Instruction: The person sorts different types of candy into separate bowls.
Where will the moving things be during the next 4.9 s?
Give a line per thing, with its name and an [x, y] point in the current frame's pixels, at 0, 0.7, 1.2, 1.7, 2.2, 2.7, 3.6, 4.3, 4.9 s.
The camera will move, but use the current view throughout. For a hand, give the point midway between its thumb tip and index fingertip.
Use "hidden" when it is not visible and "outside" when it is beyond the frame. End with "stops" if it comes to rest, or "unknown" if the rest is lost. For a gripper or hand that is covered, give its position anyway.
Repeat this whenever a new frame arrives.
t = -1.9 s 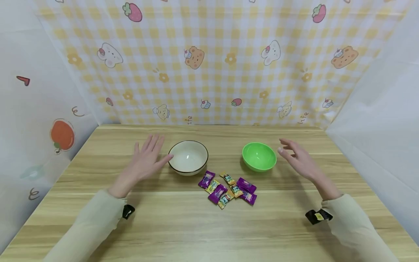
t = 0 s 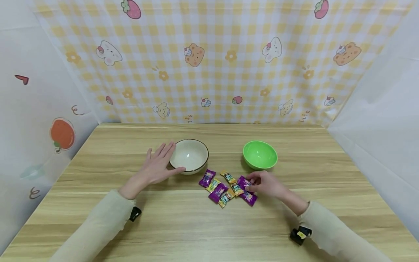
purple wrapped candy: [245, 183] [248, 179] [234, 175] [217, 159] [205, 149] [197, 147] [188, 161] stops
right hand: [244, 185] [247, 181] [233, 176] [214, 159] [202, 148] [193, 146] [211, 150] [237, 173] [246, 187]

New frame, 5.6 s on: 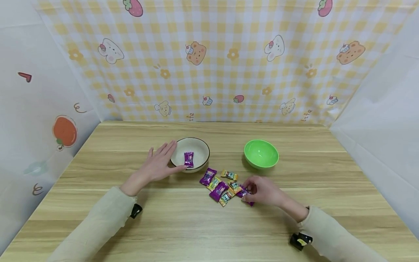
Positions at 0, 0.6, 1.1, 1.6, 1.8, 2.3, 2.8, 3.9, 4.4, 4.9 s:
purple wrapped candy: [246, 196] [249, 189] [252, 186] [251, 176] [246, 173] [226, 167] [213, 160] [196, 147] [194, 160] [194, 160]
right hand: [241, 196] [244, 190] [249, 185] [248, 176] [242, 172] [223, 166] [209, 158] [190, 146] [196, 146] [211, 155]

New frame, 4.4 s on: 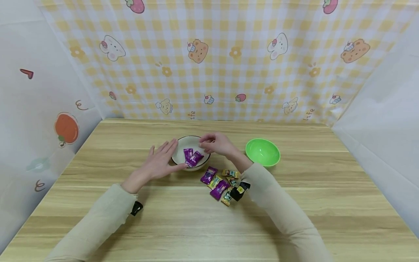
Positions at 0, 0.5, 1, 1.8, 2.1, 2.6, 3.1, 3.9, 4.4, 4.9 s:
purple wrapped candy: [219, 190] [219, 190] [219, 190] [219, 189] [220, 189] [220, 184] [224, 169] [206, 144] [196, 151] [191, 155]
right hand: [197, 144] [212, 154] [216, 184] [216, 191] [217, 192] [218, 186] [221, 169] [203, 144] [197, 142] [204, 142]

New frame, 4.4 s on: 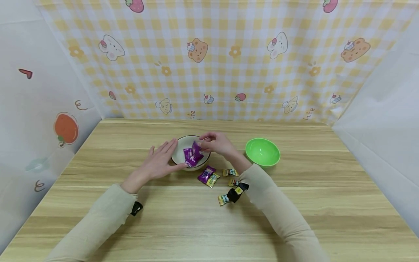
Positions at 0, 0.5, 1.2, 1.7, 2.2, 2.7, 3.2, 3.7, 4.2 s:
purple wrapped candy: [207, 174] [207, 174] [207, 174] [207, 174] [206, 175] [208, 178] [210, 177] [211, 173] [216, 168]
right hand: [197, 142] [204, 142] [215, 156] [207, 168] [203, 174] [206, 179] [206, 179] [208, 175] [213, 168]

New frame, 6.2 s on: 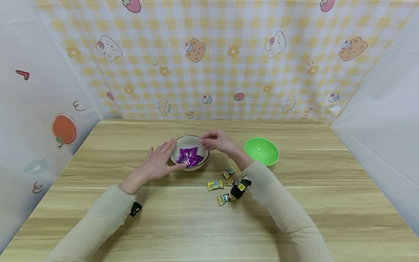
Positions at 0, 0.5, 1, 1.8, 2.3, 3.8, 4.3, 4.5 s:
left hand: [176, 153] [177, 153] [177, 153] [178, 153] [187, 154] [216, 183] [215, 190] [219, 188]
right hand: [198, 140] [208, 135] [231, 135] [261, 146] [265, 152] stops

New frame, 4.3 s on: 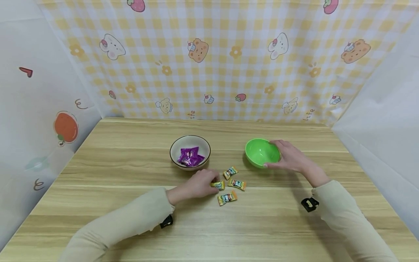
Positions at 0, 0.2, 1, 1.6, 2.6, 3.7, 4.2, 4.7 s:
yellow wrapped candy: [218, 186] [220, 183] [240, 160] [254, 149] [260, 155] stops
orange-yellow wrapped candy: [230, 172] [230, 172] [230, 172] [230, 172] [230, 172] [232, 172] [232, 171] [240, 166]
left hand: [216, 190] [220, 189] [241, 164] [256, 152] [249, 160] [228, 174] [229, 173] [237, 169]

